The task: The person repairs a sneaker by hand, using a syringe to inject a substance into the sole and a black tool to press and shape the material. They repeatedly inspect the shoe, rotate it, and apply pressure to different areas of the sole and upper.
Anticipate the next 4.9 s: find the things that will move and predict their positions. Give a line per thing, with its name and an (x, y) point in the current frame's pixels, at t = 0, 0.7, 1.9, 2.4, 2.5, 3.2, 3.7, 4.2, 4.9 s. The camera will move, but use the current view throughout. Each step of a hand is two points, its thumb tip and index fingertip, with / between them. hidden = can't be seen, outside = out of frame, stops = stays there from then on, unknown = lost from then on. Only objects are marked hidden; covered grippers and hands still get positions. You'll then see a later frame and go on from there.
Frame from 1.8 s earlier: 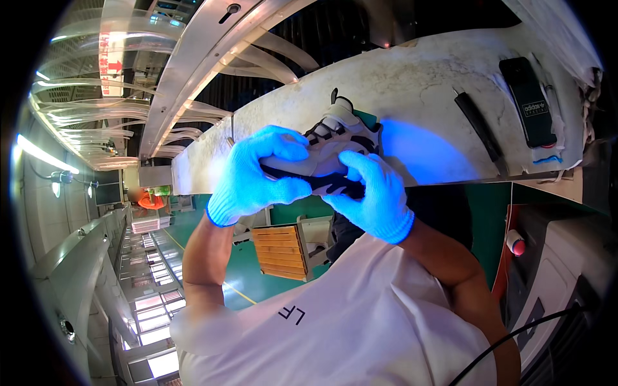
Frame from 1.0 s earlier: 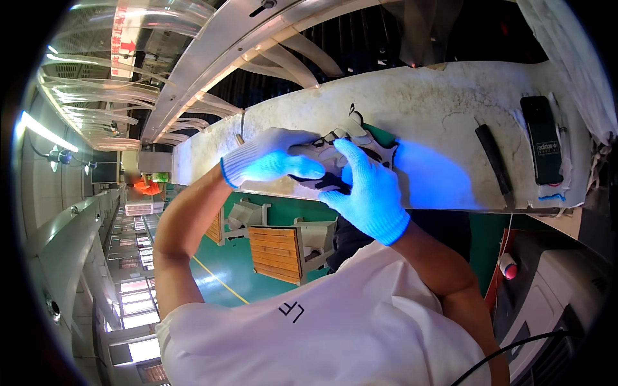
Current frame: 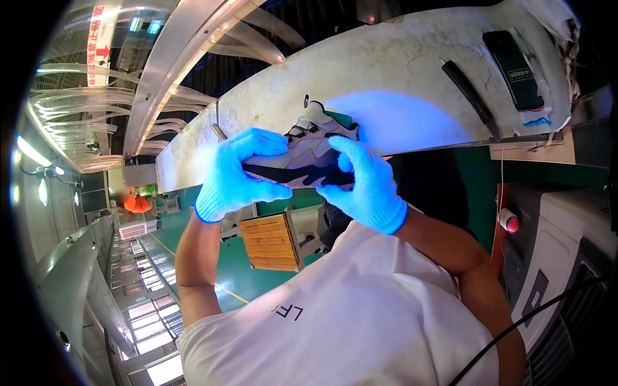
white and black sneaker on a green last: (309, 152) (298, 155) (308, 152) (311, 153) (313, 149) (316, 147) (317, 147) (317, 156) (379, 134)
left hand: (289, 196)/(282, 153) (275, 189)/(280, 135) (294, 195)/(277, 154) (287, 171)/(294, 139) (299, 176)/(301, 143) (308, 180)/(304, 152) (323, 180)/(297, 146) (302, 158)/(304, 137) (370, 198)/(366, 170)
right hand: (323, 190)/(333, 139) (321, 184)/(323, 134) (335, 189)/(344, 163) (330, 187)/(330, 149) (330, 187)/(329, 148) (330, 185)/(328, 141) (325, 184)/(322, 140) (337, 185)/(345, 128) (393, 175)/(398, 144)

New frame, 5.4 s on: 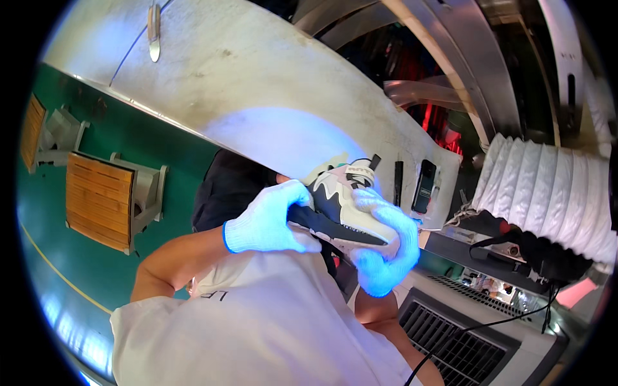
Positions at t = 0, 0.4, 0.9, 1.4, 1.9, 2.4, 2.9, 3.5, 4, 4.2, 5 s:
white and black sneaker on a green last: (343, 206) (302, 205) (340, 220) (319, 219) (341, 210) (345, 214) (350, 211) (348, 231) (339, 211) (343, 198) (335, 168)
left hand: (317, 243)/(303, 208) (290, 274)/(289, 258) (318, 263)/(312, 215) (300, 285)/(307, 279) (341, 278)/(351, 258) (348, 281)/(357, 262) (350, 275)/(356, 256) (345, 265)/(364, 227) (324, 269)/(329, 250) (341, 264)/(350, 245) (300, 195)/(311, 163)
right hand: (348, 254)/(377, 204) (284, 274)/(304, 219) (352, 261)/(366, 233) (306, 314)/(322, 248) (330, 299)/(348, 254) (346, 279)/(366, 256) (358, 281)/(362, 258) (329, 290)/(358, 231) (329, 284)/(355, 239) (332, 277)/(365, 231) (345, 210)/(359, 179)

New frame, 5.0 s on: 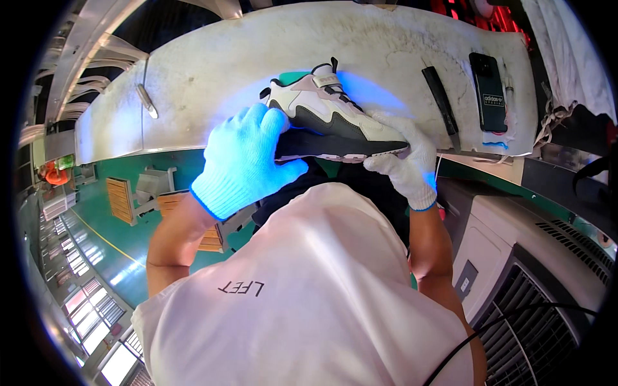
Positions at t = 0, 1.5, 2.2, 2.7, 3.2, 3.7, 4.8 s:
white and black sneaker on a green last: (323, 118) (313, 104) (380, 54) (386, 94) (402, 94) (450, 92) (393, 145)
left hand: (296, 164)/(283, 128) (271, 103)/(269, 67) (342, 112)/(333, 51) (342, 138)/(338, 59) (357, 131)/(351, 61) (400, 101)/(386, 79) (397, 209)/(401, 183)
right hand: (361, 163)/(374, 116) (369, 57)/(365, 62) (406, 76)/(399, 2) (414, 160)/(414, 36) (414, 173)/(416, 36) (487, 88)/(470, 37) (464, 175)/(451, 121)

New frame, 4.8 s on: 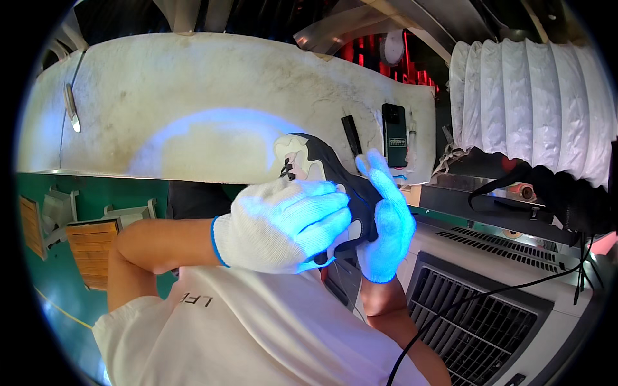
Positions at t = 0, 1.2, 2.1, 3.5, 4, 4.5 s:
white and black sneaker on a green last: (328, 183) (247, 164) (237, 160) (232, 156) (231, 151) (234, 126)
black-handled metal pressing tool: (352, 138) (331, 146) (300, 150) (402, 206) (266, 180) (266, 127)
left hand: (333, 234)/(339, 214) (236, 224)/(223, 111) (240, 210)/(219, 112) (215, 183)/(186, 99) (227, 187)/(191, 105) (227, 153)/(221, 80)
right hand: (388, 204)/(373, 164) (368, 110)/(349, 120) (362, 111)/(324, 127) (396, 206)/(364, 192) (260, 189)/(272, 133) (259, 153)/(271, 125)

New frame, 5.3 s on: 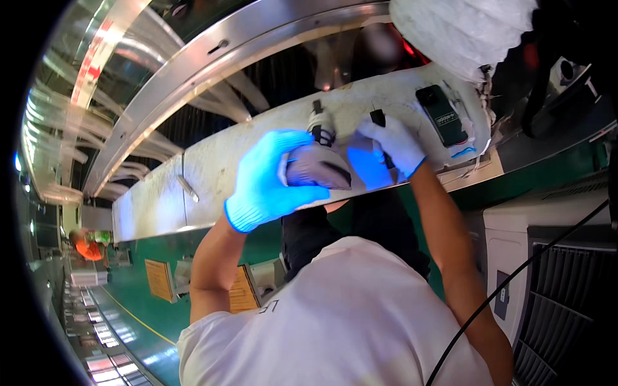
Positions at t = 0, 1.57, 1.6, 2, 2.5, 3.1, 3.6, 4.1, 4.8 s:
white and black sneaker on a green last: (318, 157) (324, 169) (323, 169) (323, 169) (325, 168) (327, 167) (334, 169) (320, 180) (325, 179)
black-handled metal pressing tool: (384, 145) (360, 151) (360, 151) (356, 145) (352, 145) (370, 143) (373, 162) (372, 166) (372, 173)
left hand: (324, 191)/(308, 138) (331, 192)/(316, 128) (332, 192)/(316, 128) (332, 191)/(312, 125) (333, 190)/(311, 127) (344, 190)/(318, 134) (342, 198)/(320, 139) (309, 209)/(289, 161) (326, 199)/(289, 158)
right hand: (362, 127)/(363, 134) (381, 94)/(363, 109) (378, 94)/(361, 109) (374, 93)/(354, 111) (363, 89)/(345, 109) (397, 94)/(370, 108) (355, 188)/(358, 134) (348, 192)/(353, 159) (344, 197)/(354, 159)

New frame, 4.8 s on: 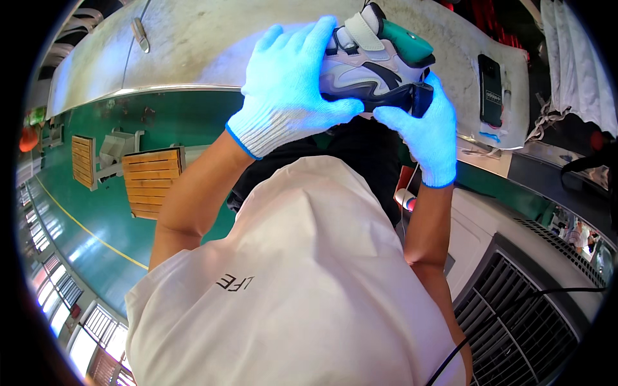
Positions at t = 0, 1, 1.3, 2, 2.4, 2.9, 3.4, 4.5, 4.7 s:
white and black sneaker on a green last: (362, 72) (351, 41) (354, 45) (371, 68) (357, 69) (364, 65) (360, 77) (242, 112) (233, 136)
black-handled metal pressing tool: (421, 98) (418, 58) (419, 60) (416, 99) (405, 98) (435, 112) (416, 101) (312, 129) (300, 132)
left hand: (348, 97)/(332, 22) (315, 79)/(329, 11) (327, 82)/(324, 8) (353, 101)/(344, 31) (347, 107)/(336, 27) (351, 101)/(337, 22) (350, 111)/(336, 34) (132, 108)/(159, 103) (138, 156)/(159, 145)
right hand: (376, 106)/(400, 70) (380, 68)/(385, 60) (379, 70)/(388, 64) (366, 106)/(392, 68) (371, 110)/(389, 75) (462, 76)/(447, 91) (437, 62)/(419, 75) (298, 77)/(278, 76) (272, 86)/(249, 98)

